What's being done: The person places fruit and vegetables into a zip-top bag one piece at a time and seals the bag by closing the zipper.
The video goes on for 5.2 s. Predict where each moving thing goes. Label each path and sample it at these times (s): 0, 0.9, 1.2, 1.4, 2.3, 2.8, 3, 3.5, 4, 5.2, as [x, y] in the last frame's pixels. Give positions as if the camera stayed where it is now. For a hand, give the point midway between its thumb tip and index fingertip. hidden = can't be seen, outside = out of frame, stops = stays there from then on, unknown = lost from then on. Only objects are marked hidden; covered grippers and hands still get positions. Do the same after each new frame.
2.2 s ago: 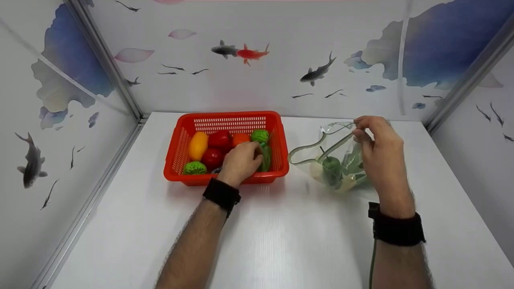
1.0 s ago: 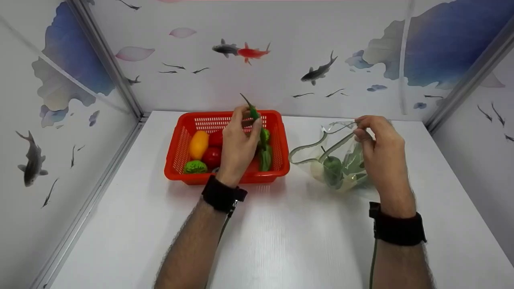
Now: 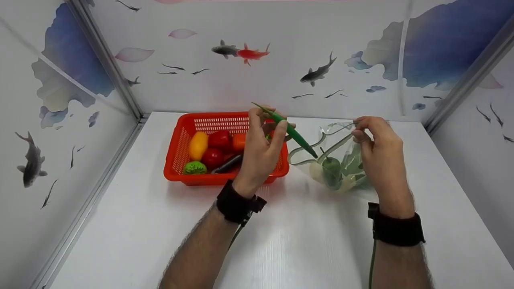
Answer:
thin green chili pepper: [292, 132] [314, 155] [358, 186] stops
dark purple eggplant: [230, 164] [230, 164] [230, 164] [230, 164] [230, 164] [230, 164] [230, 164] [245, 157] [249, 161] [254, 142]
left hand: [285, 119] [309, 135] [307, 135] [303, 134] [279, 153] [263, 153] [258, 153] [256, 155] [257, 161] [259, 141]

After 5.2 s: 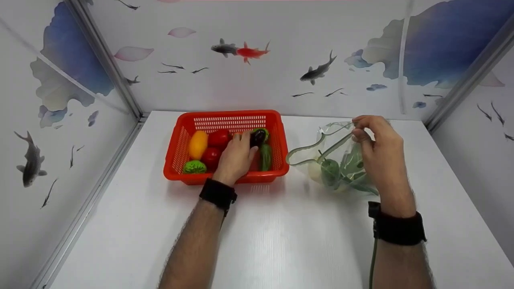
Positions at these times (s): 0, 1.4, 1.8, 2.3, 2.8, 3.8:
dark purple eggplant: [254, 140] [263, 122] [275, 125] [297, 134] [310, 141] [353, 170]
left hand: [259, 140] [278, 123] [289, 126] [303, 139] [308, 148] [307, 145]

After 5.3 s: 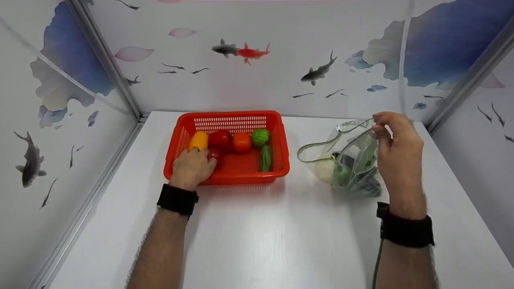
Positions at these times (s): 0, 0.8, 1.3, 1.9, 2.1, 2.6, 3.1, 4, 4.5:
bumpy green fruit: hidden hidden [211, 150] [232, 136] [243, 135] [272, 136] [297, 138] [334, 148] [338, 156]
left hand: [214, 160] [219, 163] [223, 152] [243, 142] [253, 141] [282, 142] [307, 142] [338, 154] [339, 160]
right hand: [377, 128] [377, 128] [376, 129] [372, 129] [372, 129] [371, 129] [370, 129] [365, 131] [369, 129]

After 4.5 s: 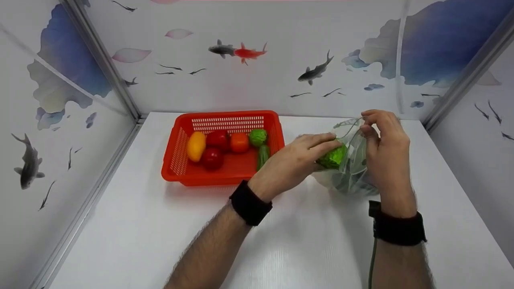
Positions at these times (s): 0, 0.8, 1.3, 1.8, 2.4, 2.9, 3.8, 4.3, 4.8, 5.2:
bumpy green fruit: [333, 155] [339, 151] [350, 164] stops
thick long green pepper: [263, 157] [263, 157] [263, 157] [263, 157] [263, 157] [263, 157] [261, 150] [255, 142] [261, 125] [269, 118]
left hand: [336, 159] [338, 149] [320, 142] [290, 138] [277, 154] [275, 161] [266, 159] [261, 147] [263, 129] [270, 120]

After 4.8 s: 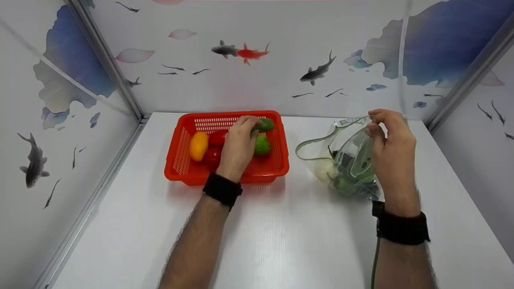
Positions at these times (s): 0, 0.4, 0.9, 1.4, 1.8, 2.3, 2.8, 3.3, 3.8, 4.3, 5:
thick long green pepper: [263, 125] [271, 119] [286, 117] [308, 128] [319, 136] [328, 143] [332, 150] [337, 157] stops
left hand: [265, 129] [272, 120] [285, 120] [307, 130] [319, 137] [328, 144] [329, 146] [318, 141] [281, 138] [252, 147] [236, 152]

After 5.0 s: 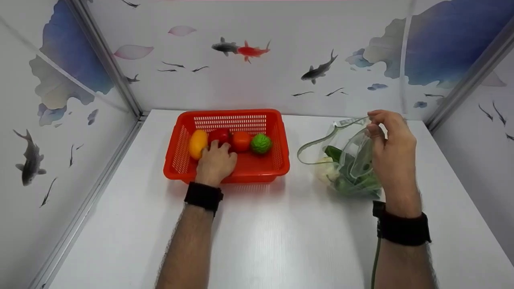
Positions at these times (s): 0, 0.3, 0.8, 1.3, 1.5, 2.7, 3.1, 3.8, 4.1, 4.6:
round red fruit: [216, 153] [218, 154] [222, 153] [225, 151] [231, 143] [306, 137] [327, 146] [322, 172] stops
left hand: [236, 150] [237, 154] [241, 160] [244, 157] [248, 152] [312, 143] [332, 151] [309, 140] [291, 133] [260, 126]

